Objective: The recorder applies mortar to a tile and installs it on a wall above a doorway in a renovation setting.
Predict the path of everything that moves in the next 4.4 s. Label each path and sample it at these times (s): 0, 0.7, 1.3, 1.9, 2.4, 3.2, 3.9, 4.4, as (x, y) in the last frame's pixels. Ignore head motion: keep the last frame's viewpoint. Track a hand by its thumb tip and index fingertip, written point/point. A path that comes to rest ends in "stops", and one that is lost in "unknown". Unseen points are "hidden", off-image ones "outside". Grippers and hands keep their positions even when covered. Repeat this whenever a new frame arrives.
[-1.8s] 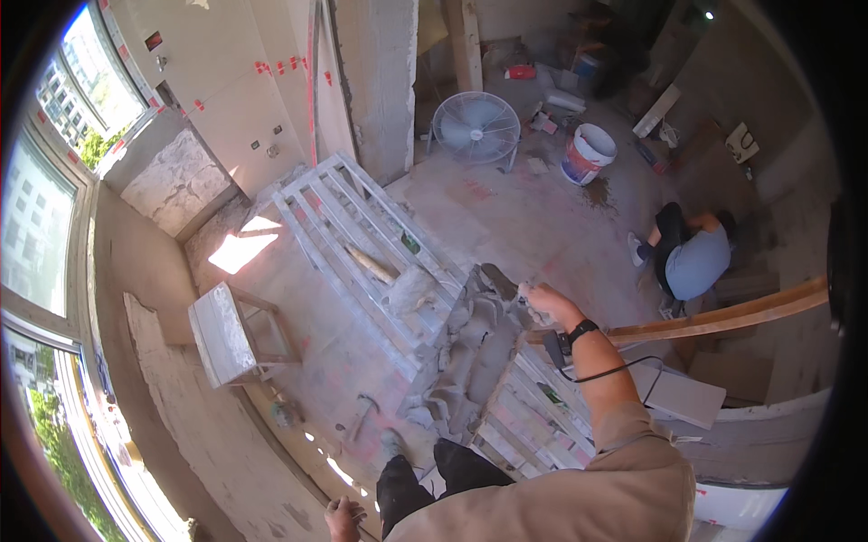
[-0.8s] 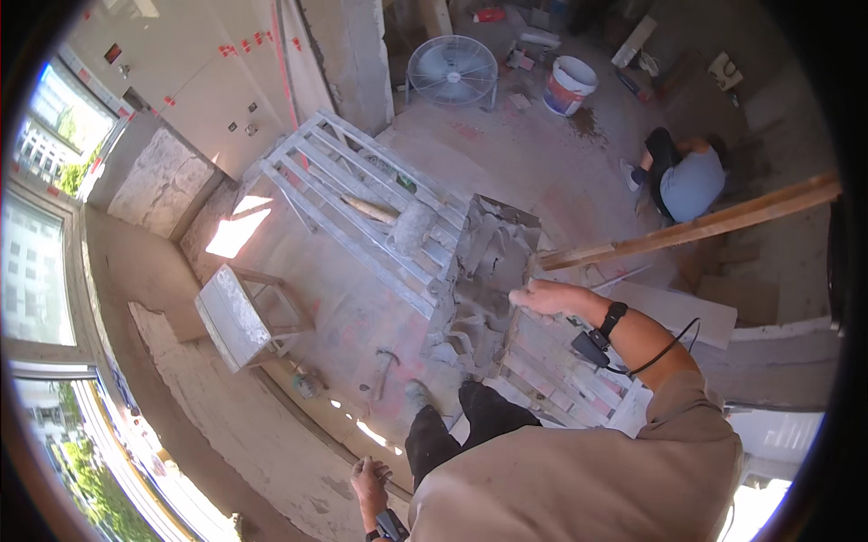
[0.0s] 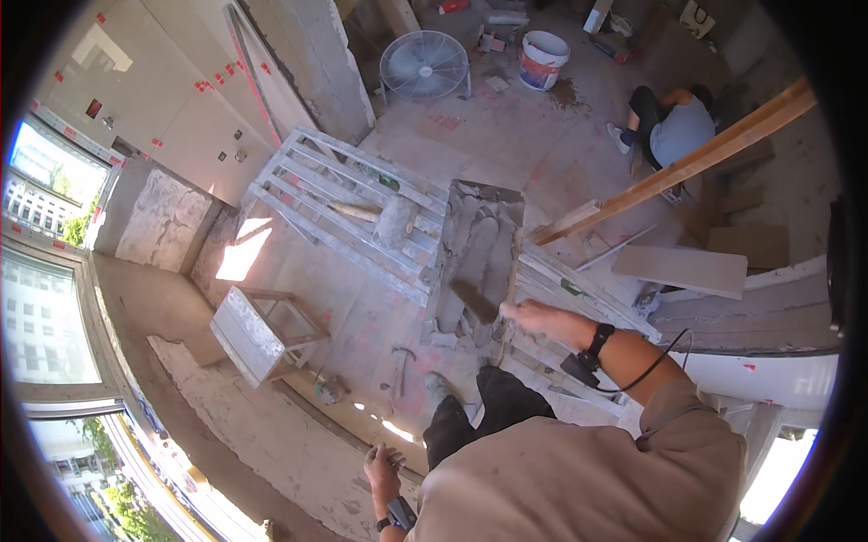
metal mortar trowel: (481, 306) (486, 376) (506, 270) (491, 235) (496, 274) (518, 244) (566, 349) (571, 332)
left hand: (380, 442)/(386, 443) (367, 426)/(371, 430) (370, 426)/(376, 429) (372, 456)/(378, 458) (367, 434)/(372, 435) (376, 434)/(381, 435) (364, 423)/(369, 426) (334, 424)/(340, 424)
right hand: (500, 301)/(514, 326) (499, 398)/(514, 394) (511, 289)/(518, 296) (504, 235)/(515, 260) (517, 274)/(534, 296) (526, 254)/(536, 281) (566, 363)/(567, 375) (560, 335)/(557, 342)

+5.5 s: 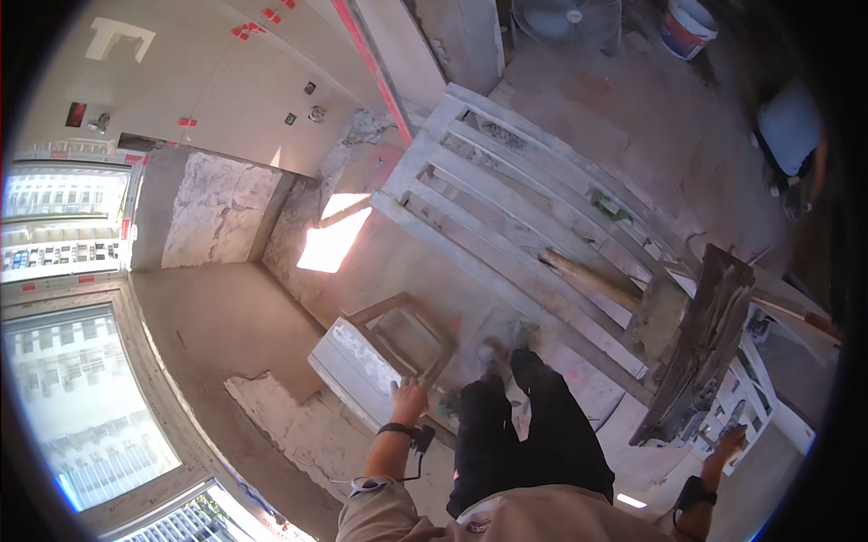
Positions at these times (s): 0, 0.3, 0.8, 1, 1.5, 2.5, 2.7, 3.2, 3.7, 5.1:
large beige wall tile: (703, 346) (703, 346) (703, 346) (703, 346) (691, 348) (813, 385) (702, 477) outside (144, 418) hidden
small wooden stool with white top: (377, 363) (366, 364) (401, 330) (407, 328) (407, 328) (407, 328) (407, 328) (407, 328) hidden hidden
left hand: (415, 395)/(408, 384) (385, 369)/(383, 368) (439, 346)/(441, 315) (486, 348)/(484, 342) (720, 242)/(695, 234) unknown
right hand: (731, 416)/(731, 415) (716, 458)/(708, 458) (664, 471)/(652, 469) (644, 455)/(629, 449) (644, 440)/(633, 427) (757, 433)/(729, 398) (724, 401)/(676, 387) (565, 392)/(532, 385) (439, 343)/(409, 284) unknown

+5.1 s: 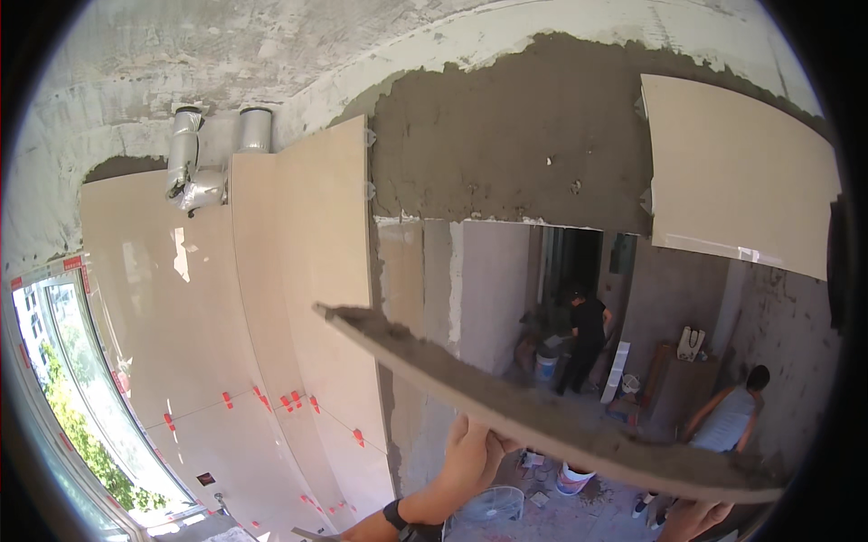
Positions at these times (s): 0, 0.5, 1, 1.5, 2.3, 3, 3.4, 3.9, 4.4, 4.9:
large beige wall tile: (542, 417) (543, 290) (475, 215) (418, 155) (429, 155) (465, 141) (471, 143) (468, 144) (491, 148) (497, 149)
left hand: (495, 415)/(499, 399) (453, 351)/(452, 334) (362, 302)/(378, 294) (329, 270)/(350, 253) (373, 219)/(377, 224) (420, 192)/(412, 194) (425, 196)/(414, 195) (444, 188)/(439, 198) (461, 192)/(456, 201) (470, 192)/(464, 203)
right hand: (711, 473)/(720, 463) (752, 387)/(730, 405) (663, 234)/(678, 253) (632, 75)/(666, 28) (549, 64)/(554, 55) (580, 70)/(589, 65) (578, 71)/(587, 68) (601, 64)/(612, 63) (616, 68)/(624, 60) (630, 67)/(636, 58)

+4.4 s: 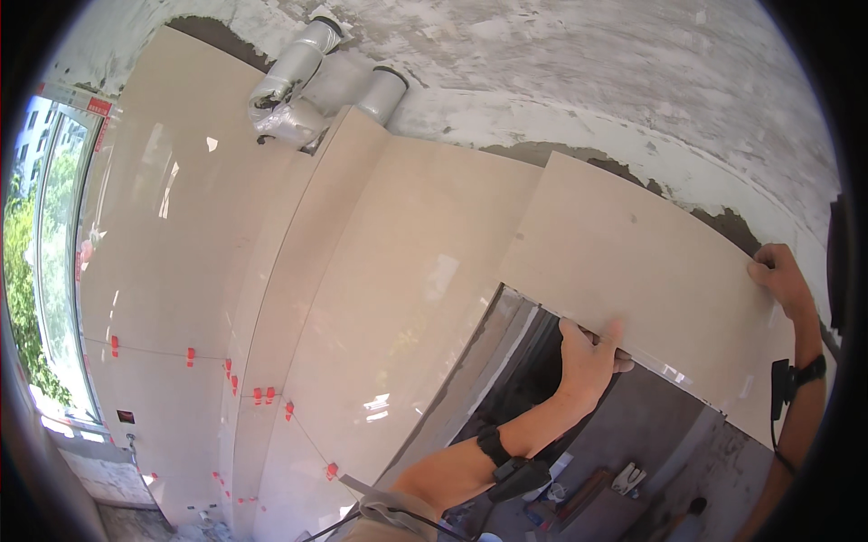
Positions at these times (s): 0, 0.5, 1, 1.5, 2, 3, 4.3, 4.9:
large beige wall tile: (644, 278) (643, 279) (650, 271) (664, 260) (657, 249) (660, 253) (670, 304) (669, 306)
left hand: (619, 312)/(595, 311) (624, 316)/(601, 317) (635, 319)/(612, 323) (644, 321)/(621, 326) (644, 304)/(619, 301) (642, 305)/(616, 301) (603, 314)/(595, 309) (596, 308)/(590, 309)
right hand: (755, 265)/(760, 259) (761, 266)/(765, 259) (770, 268)/(774, 261) (780, 268)/(781, 263) (777, 260)/(777, 268) (806, 248)/(809, 245) (758, 269)/(759, 267) (740, 264)/(746, 266)

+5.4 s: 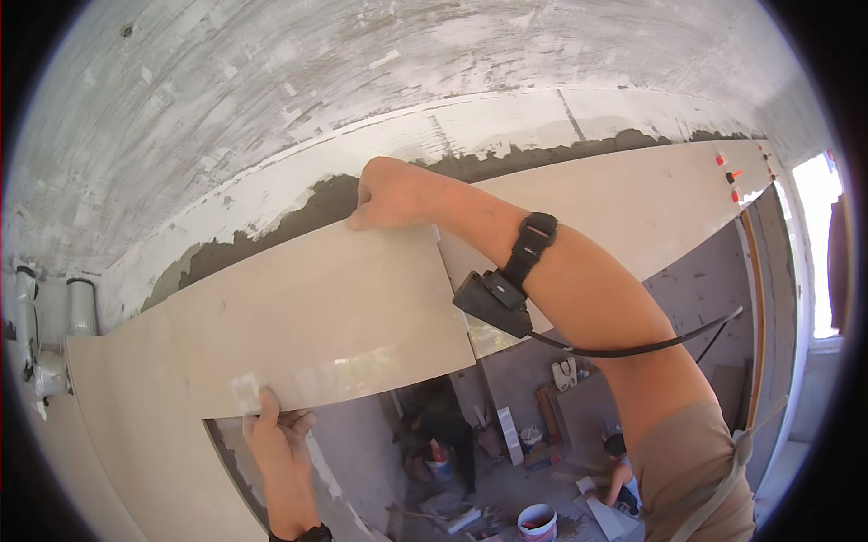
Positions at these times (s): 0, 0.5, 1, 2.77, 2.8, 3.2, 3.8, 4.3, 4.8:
large beige wall tile: (323, 322) (323, 319) (318, 322) (320, 307) (323, 308) (318, 311) (324, 311) (308, 320) (282, 336)
left hand: (262, 382)/(274, 381) (264, 379)/(274, 377) (263, 378)/(275, 376) (319, 401)/(285, 348) (319, 401)/(285, 348) (323, 394)/(288, 343) (325, 392)/(289, 341) (342, 390)/(304, 336) (337, 394)/(272, 347)
right hand: (362, 221)/(379, 208) (359, 216)/(378, 208) (356, 215)/(369, 211) (330, 374)/(310, 333) (330, 375)/(310, 334) (327, 386)/(307, 332) (339, 232)/(355, 277) (343, 236)/(350, 266) (249, 254)/(271, 283)

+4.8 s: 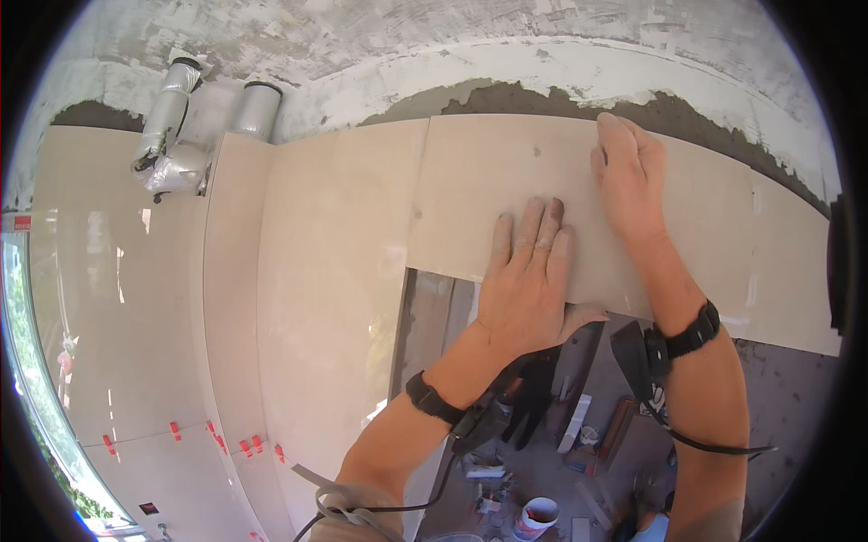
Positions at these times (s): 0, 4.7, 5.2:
large beige wall tile: (583, 217) (547, 151) (567, 163)
left hand: (610, 308)/(563, 223) (516, 216)/(477, 172) (525, 246)/(512, 197)

